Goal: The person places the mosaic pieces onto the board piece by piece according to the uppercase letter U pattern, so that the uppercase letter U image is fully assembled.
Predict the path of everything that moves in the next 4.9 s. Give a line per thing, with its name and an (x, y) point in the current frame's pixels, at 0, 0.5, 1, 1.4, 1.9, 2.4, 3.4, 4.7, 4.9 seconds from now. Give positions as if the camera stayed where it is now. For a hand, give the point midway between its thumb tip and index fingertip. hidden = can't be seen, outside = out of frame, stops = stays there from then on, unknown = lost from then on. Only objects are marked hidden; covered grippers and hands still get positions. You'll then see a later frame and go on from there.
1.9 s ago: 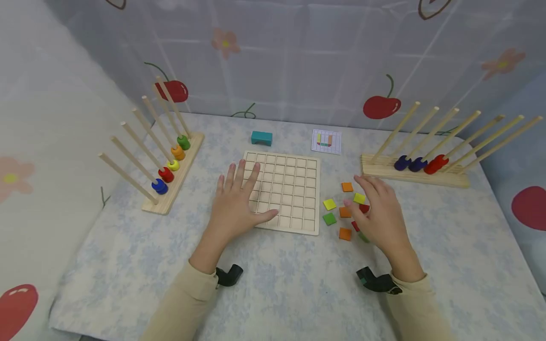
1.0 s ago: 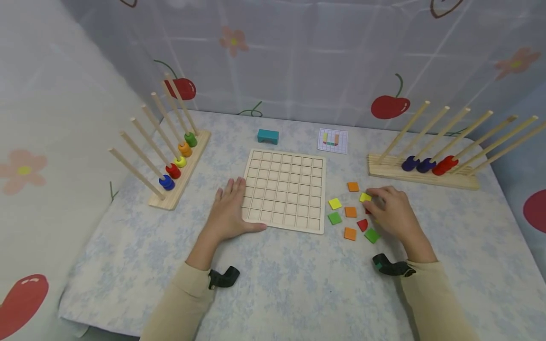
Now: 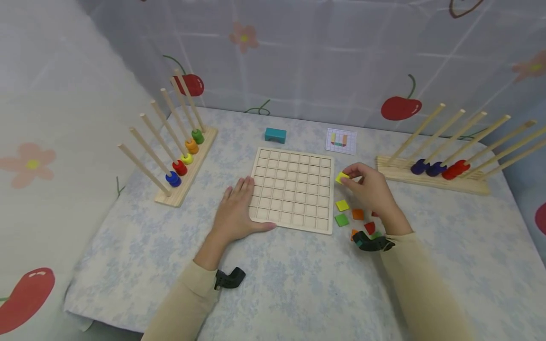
yellow square tile: (341, 177) (289, 165) (272, 160) stops
right hand: (344, 178) (292, 163) (275, 160) (273, 162) (277, 164) (310, 172) (347, 194) (345, 206) (347, 204)

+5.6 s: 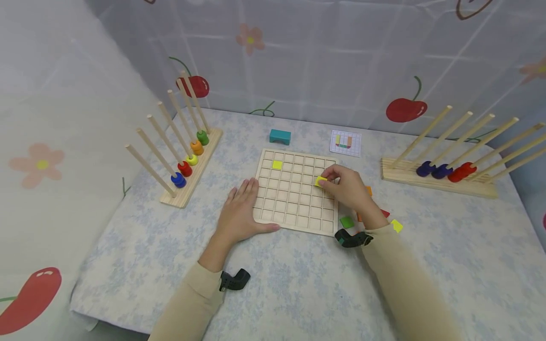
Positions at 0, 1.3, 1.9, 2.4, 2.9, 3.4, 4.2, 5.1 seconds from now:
yellow square tile: (321, 181) (275, 172) stops
right hand: (322, 181) (276, 173) (278, 175) (303, 184) (348, 198) (385, 208) (402, 221) (401, 221)

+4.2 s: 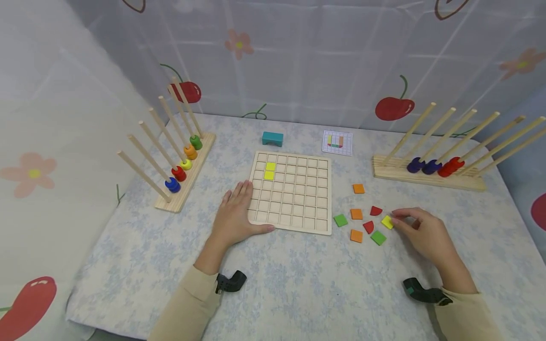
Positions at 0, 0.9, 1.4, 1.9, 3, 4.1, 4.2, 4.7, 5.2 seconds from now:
yellow square tile: (387, 223) (387, 222) (387, 221) (387, 220) (307, 187) (267, 183) stops
right hand: (394, 218) (393, 217) (391, 221) (391, 219) (309, 186) (268, 183) (268, 184) (274, 187) (309, 196)

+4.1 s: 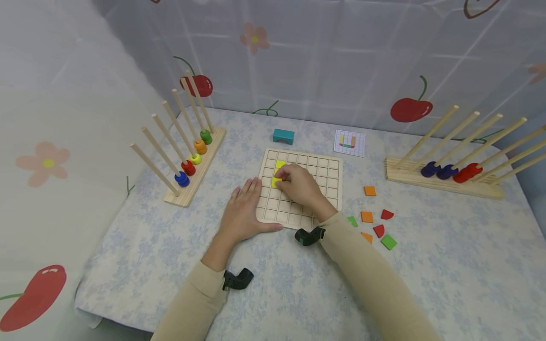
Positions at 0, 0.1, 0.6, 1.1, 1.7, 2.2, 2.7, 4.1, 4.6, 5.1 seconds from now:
red quarter-circle tile: (386, 214) (386, 214) (386, 214) (386, 214) (386, 214) (386, 214) (387, 214) (379, 207) (336, 194) (293, 190)
right hand: (278, 182) (278, 182) (283, 186) (320, 196) (370, 209) (392, 212) (391, 214) (380, 210) (337, 197) (295, 194)

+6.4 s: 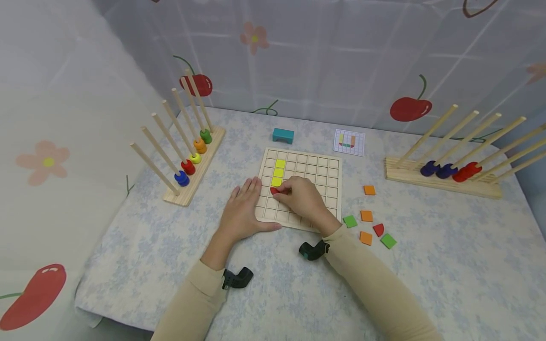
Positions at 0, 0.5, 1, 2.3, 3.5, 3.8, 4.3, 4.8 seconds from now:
green square tile: (350, 221) (350, 221) (350, 221) (349, 220) (342, 209) (316, 201) (289, 193) (285, 193)
right hand: (277, 195) (298, 195) (336, 200) (351, 221) (343, 210) (317, 201) (290, 193) (287, 194)

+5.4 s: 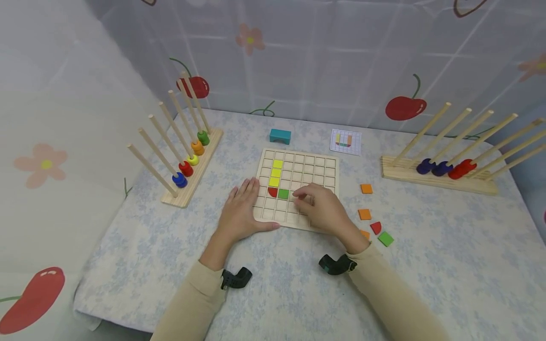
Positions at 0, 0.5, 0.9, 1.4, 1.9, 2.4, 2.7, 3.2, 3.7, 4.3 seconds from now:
green square tile: (386, 239) (386, 239) (386, 239) (386, 239) (386, 238) (388, 235) (383, 222) (330, 204) (298, 195) (293, 195)
right hand: (296, 200) (343, 214) (373, 225) (386, 231) (387, 237) (388, 236) (385, 222) (332, 204) (299, 194) (295, 195)

